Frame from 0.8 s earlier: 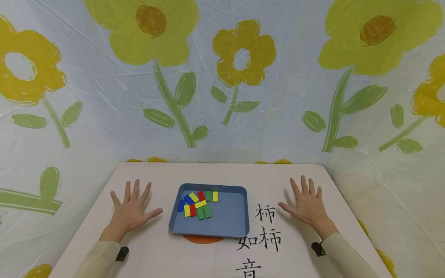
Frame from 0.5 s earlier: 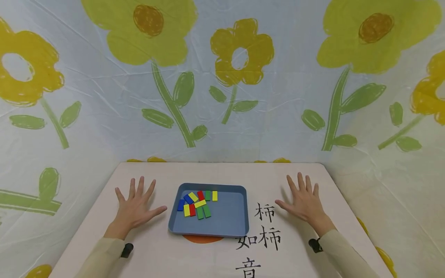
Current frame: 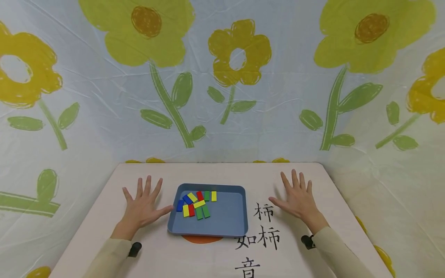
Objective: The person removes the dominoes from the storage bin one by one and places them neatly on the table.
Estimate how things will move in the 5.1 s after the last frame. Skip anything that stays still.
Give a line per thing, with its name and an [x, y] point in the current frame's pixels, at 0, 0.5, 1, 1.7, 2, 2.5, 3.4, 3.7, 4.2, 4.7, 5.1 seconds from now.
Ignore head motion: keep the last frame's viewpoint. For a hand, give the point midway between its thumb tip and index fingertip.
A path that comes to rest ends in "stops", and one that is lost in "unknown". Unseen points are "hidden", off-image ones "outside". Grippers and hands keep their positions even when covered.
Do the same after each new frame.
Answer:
left hand: [166, 194] [172, 195] [178, 205] [179, 209] [179, 211] [179, 213] unknown
right hand: [278, 187] [266, 190] [245, 187] [218, 189] [215, 191] [214, 195] [213, 198] [211, 200] stops

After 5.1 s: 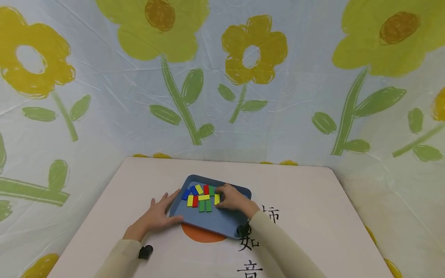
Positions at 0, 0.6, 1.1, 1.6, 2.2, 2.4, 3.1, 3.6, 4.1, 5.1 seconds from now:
yellow domino: [217, 199] [217, 200] [218, 196] [226, 191] [242, 184] [249, 184] [262, 192] [262, 197] stops
right hand: [215, 201] [215, 201] [217, 198] [225, 193] [242, 186] [248, 186] [262, 194] [262, 198] [261, 199] [262, 192]

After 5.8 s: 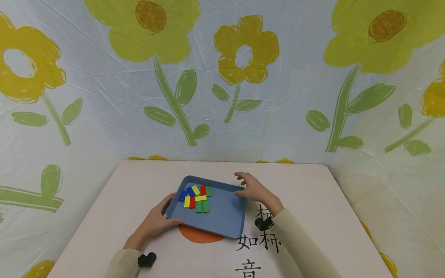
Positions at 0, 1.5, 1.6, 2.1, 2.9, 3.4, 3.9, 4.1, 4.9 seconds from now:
green domino: [206, 206] [206, 206] [206, 206] [206, 206] [208, 206] [214, 201] [230, 185] [237, 181] [262, 188]
right hand: [235, 184] [204, 206] [204, 206] [206, 207] [207, 208] [213, 203] [229, 186] [236, 183] [261, 190]

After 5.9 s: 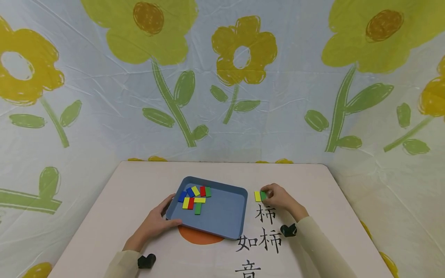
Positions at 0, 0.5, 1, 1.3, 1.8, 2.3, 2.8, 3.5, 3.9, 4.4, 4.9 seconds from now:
green domino: [208, 192] [208, 192] [208, 192] [208, 192] [208, 192] [208, 193] [209, 199] [209, 202] [215, 198] [240, 185] [263, 188]
right hand: [263, 198] [262, 195] [251, 181] [234, 182] [213, 192] [208, 200] [211, 199] [207, 203] [214, 200] [240, 187] [263, 190]

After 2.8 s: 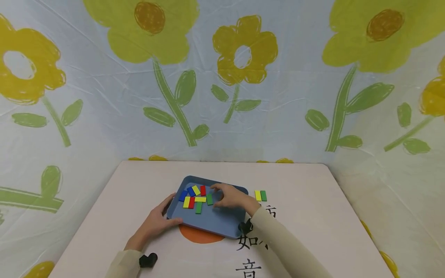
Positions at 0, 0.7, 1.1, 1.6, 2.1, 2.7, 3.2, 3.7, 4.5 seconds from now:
green domino: [209, 198] [209, 201] [216, 197] [241, 184] [263, 188] [270, 194] stops
right hand: [212, 198] [208, 202] [215, 199] [240, 186] [263, 189] [271, 196] [270, 197] [270, 198] [269, 193]

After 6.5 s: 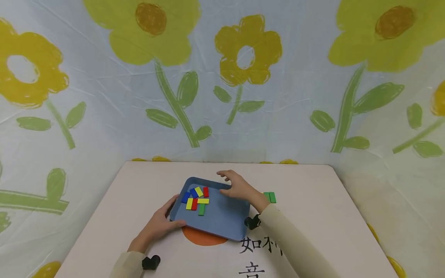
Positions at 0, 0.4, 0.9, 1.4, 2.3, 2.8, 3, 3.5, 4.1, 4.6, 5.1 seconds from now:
yellow domino: [203, 201] [203, 201] [203, 202] [215, 199] [214, 200] [215, 200] [218, 194] [240, 186] [268, 185] [278, 192] [279, 196]
right hand: [218, 183] [208, 194] [205, 203] [215, 201] [213, 200] [213, 202] [217, 197] [240, 187] [268, 186] [278, 194] [280, 199]

